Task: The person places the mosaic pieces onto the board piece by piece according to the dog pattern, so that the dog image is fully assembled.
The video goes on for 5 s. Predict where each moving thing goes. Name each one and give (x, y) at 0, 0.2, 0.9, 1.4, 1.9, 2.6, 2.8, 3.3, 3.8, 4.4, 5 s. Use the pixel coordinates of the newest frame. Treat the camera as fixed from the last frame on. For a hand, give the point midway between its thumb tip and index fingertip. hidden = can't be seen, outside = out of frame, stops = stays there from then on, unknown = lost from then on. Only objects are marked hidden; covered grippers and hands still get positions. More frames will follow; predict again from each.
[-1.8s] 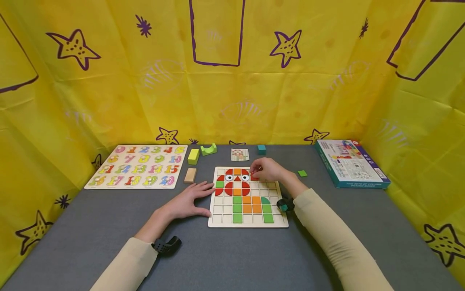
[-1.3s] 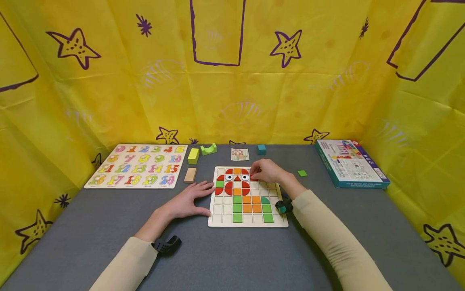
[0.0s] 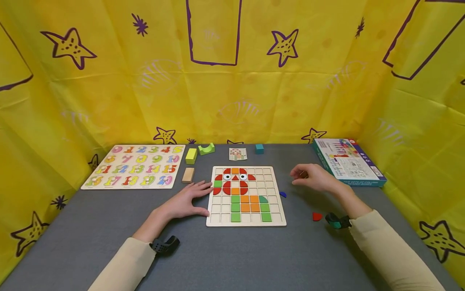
green square mosaic piece: (299, 172) (299, 172) (299, 172) (300, 172) (287, 173) (256, 182) (253, 183) stops
right hand: (290, 181) (298, 180) (300, 172) (299, 174) (285, 173) (253, 181) (251, 182) (250, 184) (252, 182) (275, 182) (301, 197)

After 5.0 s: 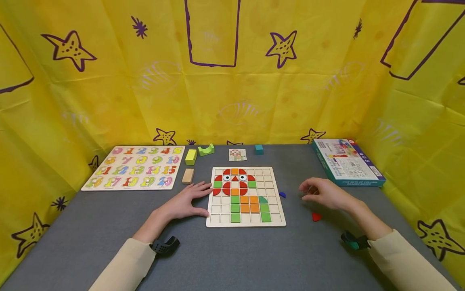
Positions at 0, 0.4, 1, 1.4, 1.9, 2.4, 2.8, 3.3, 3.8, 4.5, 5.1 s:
red quarter-circle mosaic piece: (316, 217) (316, 217) (315, 217) (298, 213) (269, 193) (254, 190) stops
right hand: (300, 197) (308, 210) (312, 220) (295, 215) (266, 194) (251, 191) stops

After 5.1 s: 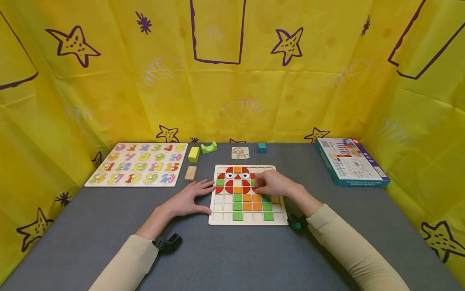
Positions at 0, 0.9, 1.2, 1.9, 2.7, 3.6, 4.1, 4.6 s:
small dark blue mosaic piece: (285, 193) (285, 193) (285, 193) (286, 196) (286, 198) (281, 197) (274, 197) (273, 198)
right hand: (254, 193) (278, 187) (283, 192) (284, 201) (285, 202) (278, 200) (272, 202) (272, 203)

